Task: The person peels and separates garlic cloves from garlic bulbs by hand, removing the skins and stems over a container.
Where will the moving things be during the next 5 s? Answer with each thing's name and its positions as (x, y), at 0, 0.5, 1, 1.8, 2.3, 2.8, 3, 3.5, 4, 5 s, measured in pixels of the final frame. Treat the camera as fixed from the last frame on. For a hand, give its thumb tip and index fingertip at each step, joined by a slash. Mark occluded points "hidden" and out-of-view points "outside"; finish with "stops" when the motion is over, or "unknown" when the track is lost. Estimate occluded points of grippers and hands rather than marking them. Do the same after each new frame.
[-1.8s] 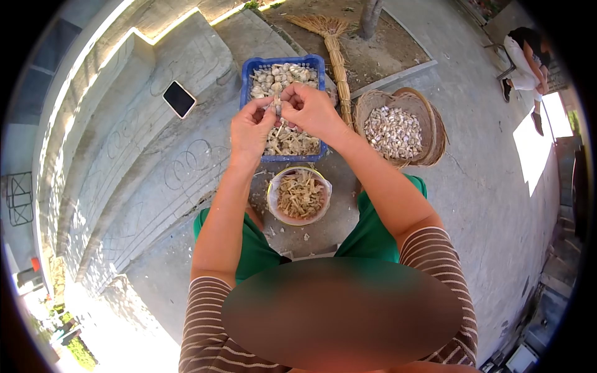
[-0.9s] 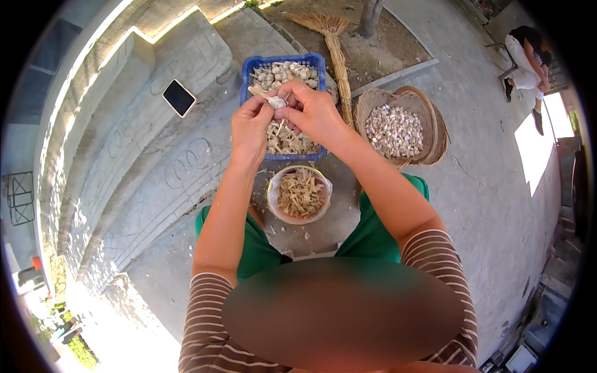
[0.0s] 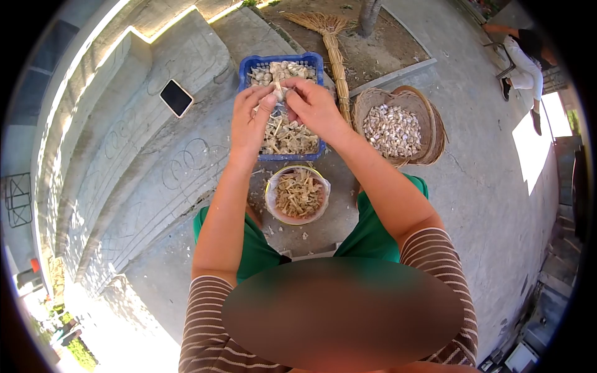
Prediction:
left hand: (266, 97)/(264, 85) (271, 101)/(278, 100) (259, 96)/(274, 95) (273, 96)/(278, 93) (278, 98)/(281, 98) (271, 99)/(275, 97) (271, 96)/(279, 94) (263, 98)/(275, 89) (268, 96)/(270, 102) (275, 98)/(273, 100)
right hand: (288, 95)/(281, 89) (275, 104)/(272, 95) (285, 97)/(271, 92) (282, 94)/(283, 97) (283, 100)/(286, 101) (287, 97)/(289, 100) (291, 88)/(291, 92) (294, 83)/(294, 82) (278, 100)/(281, 96) (291, 94)/(291, 96)

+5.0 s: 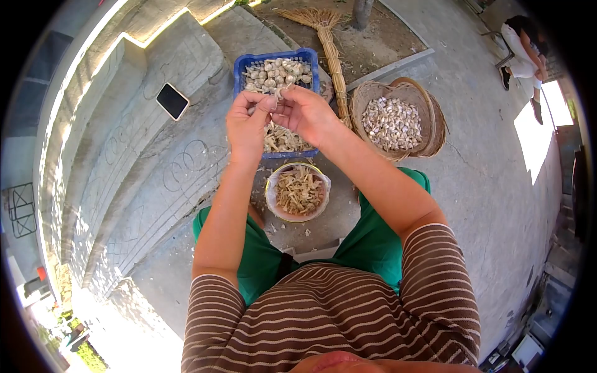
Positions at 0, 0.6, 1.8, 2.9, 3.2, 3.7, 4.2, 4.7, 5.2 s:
small garlic bulb with stem: (275, 97) (268, 99) (255, 102) (271, 92) (270, 95) (270, 95) (266, 101) (265, 99) (261, 102)
left hand: (265, 97)/(264, 100) (268, 99)/(267, 96) (227, 91)/(256, 83) (268, 96)/(269, 97) (266, 98)/(266, 102) (267, 99)/(271, 103) (269, 103)/(271, 99) stops
right hand: (282, 92)/(282, 93) (279, 94)/(279, 94) (276, 101)/(275, 102) (276, 98)/(273, 93) (276, 97)/(278, 102) (279, 92)/(275, 95) (272, 102)/(276, 100) (274, 96)/(275, 97) (269, 98)/(271, 96)

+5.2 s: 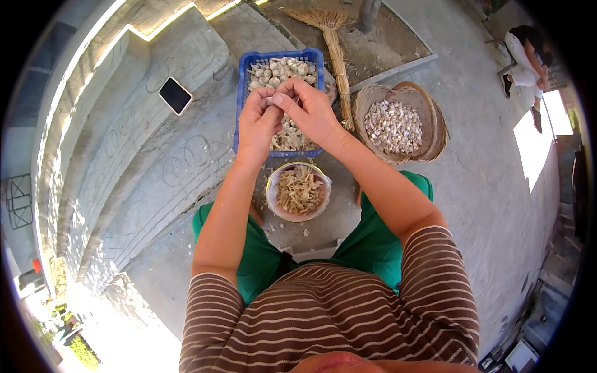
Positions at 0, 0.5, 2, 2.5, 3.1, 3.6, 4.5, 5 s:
white garlic bulb with long stem: hidden hidden hidden (289, 76) (288, 103) (277, 104) (265, 94) (258, 88)
left hand: (277, 103)/(277, 96) (276, 118)/(276, 110) (279, 147)/(273, 139) (276, 141)/(272, 127) (277, 149)/(272, 135) (274, 121)/(265, 106) (251, 92)/(256, 89) (251, 87)/(251, 80)
right hand: (279, 95)/(281, 94) (364, 96)/(366, 93) (287, 151)/(285, 146) (296, 87)/(289, 80) (293, 107)/(287, 103) (266, 104)/(266, 105) (261, 108)/(259, 77) (270, 84)/(268, 78)

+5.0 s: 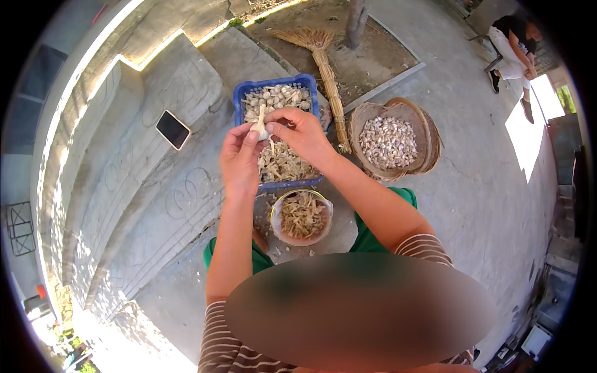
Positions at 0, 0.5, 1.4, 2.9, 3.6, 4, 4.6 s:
white garlic bulb with long stem: (259, 131) (266, 134) (270, 148) (264, 145) (259, 150) (275, 218) (300, 240)
left hand: (252, 132)/(251, 123) (270, 141)/(261, 126) (258, 143)/(264, 137) (257, 157)/(256, 140) (265, 159)/(258, 143) (282, 225)/(271, 205) (305, 244)/(298, 227)
right hand: (270, 128)/(268, 121) (276, 129)/(279, 128) (276, 138)/(276, 138) (283, 140)/(281, 137) (269, 157)/(272, 149) (283, 220)/(283, 211) (310, 241)/(307, 236)

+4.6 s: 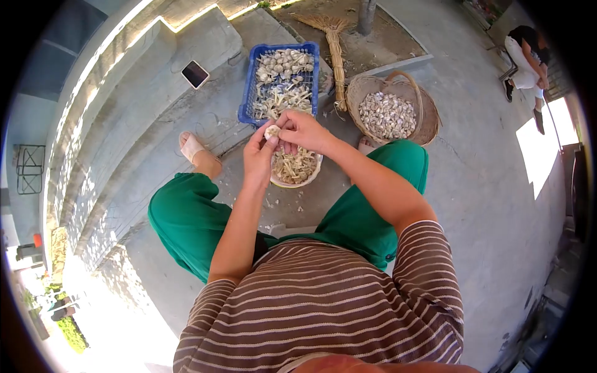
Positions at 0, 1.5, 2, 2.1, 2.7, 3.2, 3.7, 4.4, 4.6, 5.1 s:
white garlic bulb with long stem: (272, 132) (280, 150) (280, 149) (279, 148) (282, 148) (274, 147) (282, 147) stops
left hand: (276, 136)/(273, 123) (281, 157)/(279, 143) (283, 155)/(278, 139) (281, 155)/(277, 140) (281, 153)/(282, 140) (269, 148)/(269, 138) (284, 155)/(281, 140) (279, 151)/(275, 138) stops
right hand: (281, 133)/(279, 130) (287, 150)/(287, 146) (288, 151)/(289, 148) (288, 149)/(289, 147) (288, 151)/(291, 147) (290, 143)/(290, 137) (288, 148)/(288, 145) stops

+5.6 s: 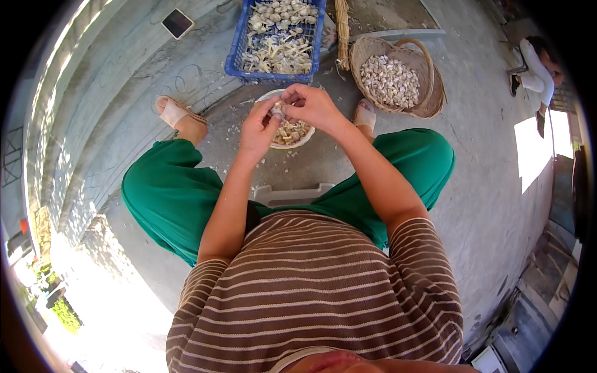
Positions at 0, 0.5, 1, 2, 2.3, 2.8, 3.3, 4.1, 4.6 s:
left hand: (279, 117)/(278, 98) (280, 121)/(280, 104) (277, 120)/(280, 105) (270, 104)/(271, 112) (266, 105)/(272, 110) (251, 99)/(260, 101) (257, 99)/(265, 99) (249, 97)/(257, 98) (277, 103)/(276, 93)
right hand: (285, 108)/(284, 100) (285, 117)/(282, 107) (281, 116)/(281, 105) (270, 120)/(282, 109) (269, 122)/(282, 112) (282, 103)/(279, 101) (279, 103)/(280, 105) (284, 97)/(285, 99) (281, 102)/(286, 94)

